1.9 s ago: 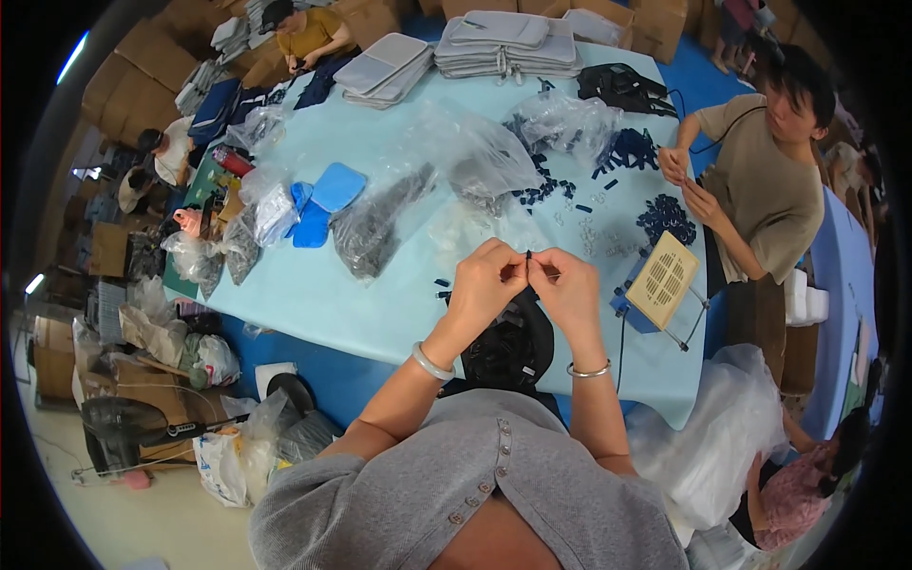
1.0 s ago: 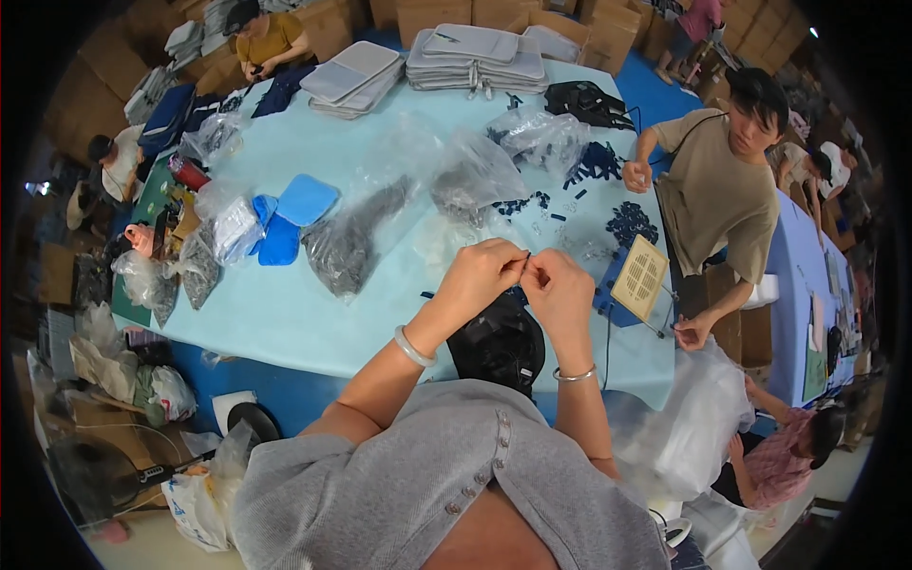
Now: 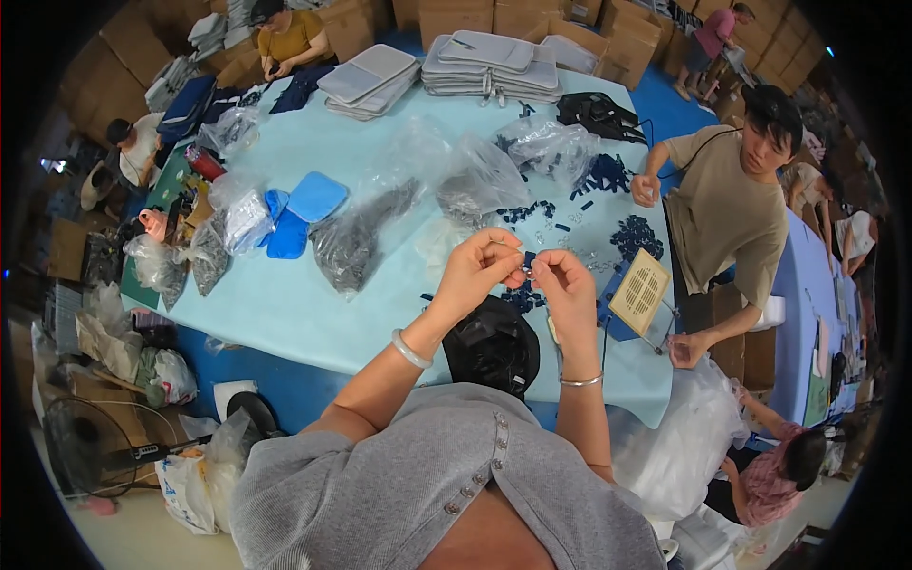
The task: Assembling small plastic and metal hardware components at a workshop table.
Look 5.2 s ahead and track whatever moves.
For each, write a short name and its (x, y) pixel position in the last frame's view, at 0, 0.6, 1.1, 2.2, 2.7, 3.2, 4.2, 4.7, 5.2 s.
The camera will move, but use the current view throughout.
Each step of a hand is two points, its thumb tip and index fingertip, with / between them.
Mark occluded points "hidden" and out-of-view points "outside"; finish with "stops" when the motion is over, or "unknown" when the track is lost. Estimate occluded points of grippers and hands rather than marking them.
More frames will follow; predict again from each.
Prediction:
navy webbing tab: (527, 261) (518, 260) (519, 252) (529, 253) (531, 257) (529, 258) (532, 260) (524, 252) (516, 244)
small metal ring: (526, 269) (515, 271) hidden hidden hidden hidden hidden hidden (522, 248)
left hand: (518, 254)/(524, 251) (509, 254)/(515, 264) (508, 255)/(510, 253) (518, 254)/(521, 246) (521, 262)/(519, 256) (519, 263)/(519, 258) (525, 263)/(521, 256) (530, 260)/(525, 261) (499, 235)/(510, 238)
right hand: (538, 262)/(536, 261) (529, 265)/(526, 263) (522, 261)/(526, 261) (530, 261)/(537, 258) (535, 265)/(540, 264) (529, 266)/(531, 269) (534, 264)/(541, 268) (528, 268)/(538, 281) (532, 252)/(528, 265)

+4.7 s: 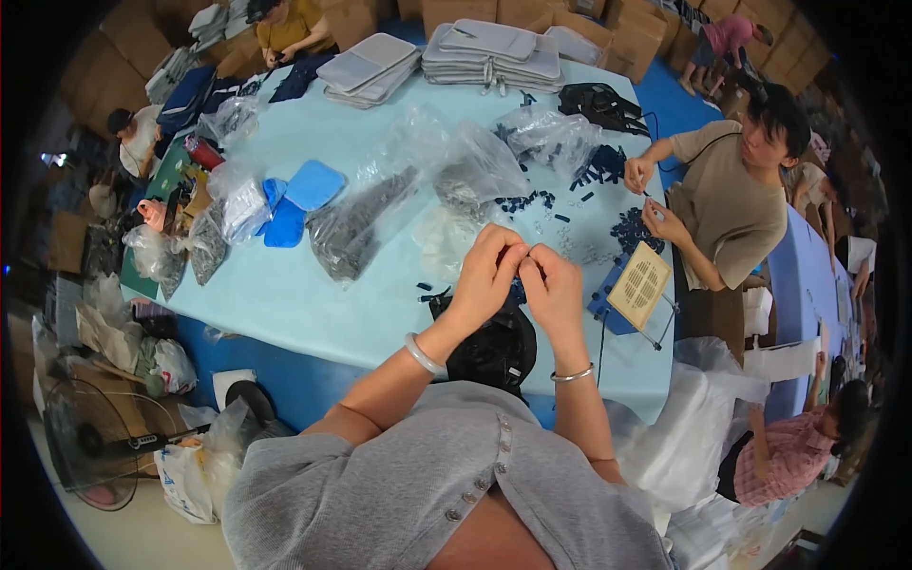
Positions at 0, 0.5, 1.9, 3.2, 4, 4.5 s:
navy webbing tab: (520, 242) (512, 234) (517, 237) (494, 231) (485, 242) (486, 250)
small metal ring: hidden (518, 238) (528, 244) (524, 243) (499, 247) (495, 253)
left hand: (526, 250)/(521, 251) (495, 225)/(506, 227) (519, 242)/(506, 232) (490, 236)/(496, 223) (472, 229)/(479, 233) (474, 237)/(480, 241)
right hand: (524, 259)/(534, 272) (528, 242)/(524, 256) (533, 252)/(540, 247) (535, 247)/(535, 237) (509, 254)/(505, 239) (505, 259)/(497, 242)

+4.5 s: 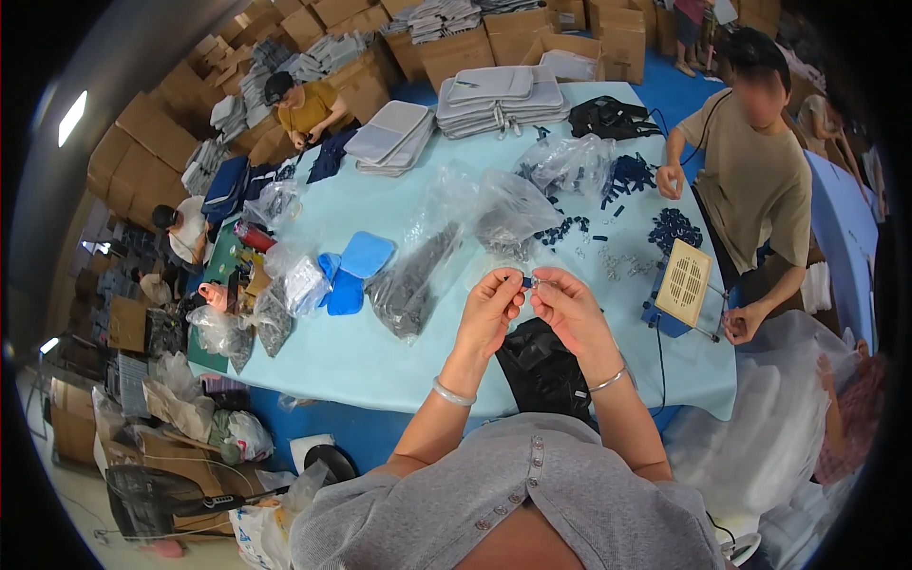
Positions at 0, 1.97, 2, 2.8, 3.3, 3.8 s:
navy webbing tab: (527, 282) (531, 274) (532, 275) (548, 284) (552, 284) (559, 289)
left hand: (514, 273)/(520, 275) (523, 280)/(529, 264) (523, 280)/(528, 264) (535, 289)/(541, 280) (541, 290)/(544, 284) (549, 292)/(549, 286)
right hand: (545, 286)/(535, 273) (540, 296)/(542, 286) (541, 296)/(542, 286) (552, 287)/(564, 282) (555, 289)/(564, 281) (565, 294)/(568, 289)

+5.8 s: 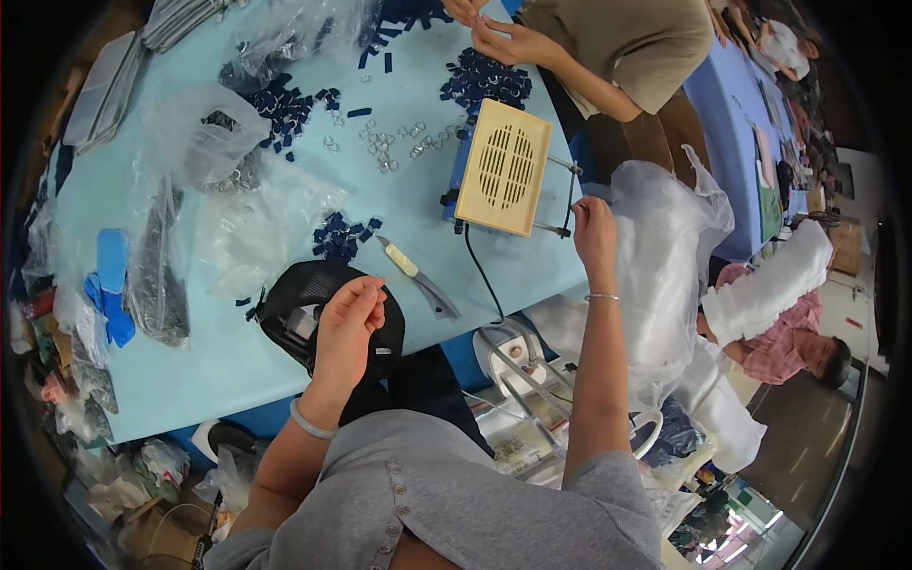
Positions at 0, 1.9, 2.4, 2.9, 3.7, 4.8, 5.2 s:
navy webbing tab: (573, 208) (574, 199) (536, 239) (422, 255) (378, 257) (319, 247) hidden
right hand: (578, 205)/(582, 205) (576, 211)/(581, 208) (548, 236)/(538, 237) (438, 253)/(428, 252) (396, 255)/(385, 256) (352, 240)/(355, 237) (332, 173)/(337, 169)

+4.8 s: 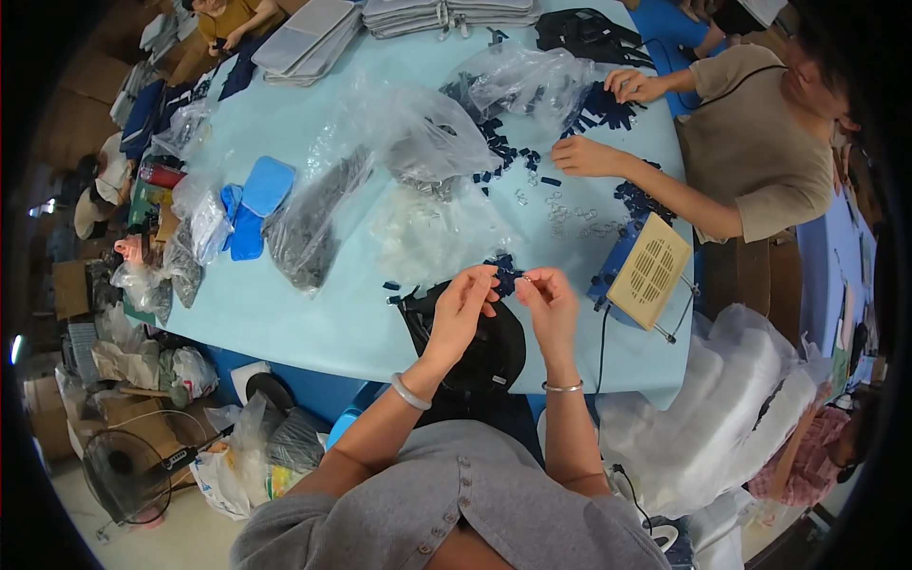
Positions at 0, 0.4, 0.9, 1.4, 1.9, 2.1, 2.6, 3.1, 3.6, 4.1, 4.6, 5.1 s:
small metal ring: hidden hidden hidden (478, 249) (483, 256) (485, 259) (492, 267) (493, 258) (486, 256) (469, 257) hidden hidden
navy webbing strip: hidden hidden hidden (490, 241) (486, 257) (485, 264) (490, 257) (491, 256) (500, 250) (523, 250) (478, 285) (472, 280)
left hand: (487, 279)/(494, 274) (457, 292)/(466, 288) (435, 299)/(444, 296) (471, 251)/(473, 233) (472, 268)/(476, 253) (471, 270)/(468, 262) (477, 261)/(483, 260) (482, 263)/(488, 243) (475, 262)/(476, 252) (456, 254)/(458, 244) (459, 281)/(466, 268) (452, 273)/(460, 263)
right hand: (522, 280)/(524, 279) (513, 220)/(518, 219) (504, 183)/(512, 173) (494, 244)/(494, 232) (491, 267)/(493, 256) (493, 267)/(498, 261) (506, 264)/(504, 263) (503, 264)/(515, 263) (515, 256)/(522, 246) (541, 248)/(542, 233) (489, 276)/(483, 272) (482, 286)/(475, 271)

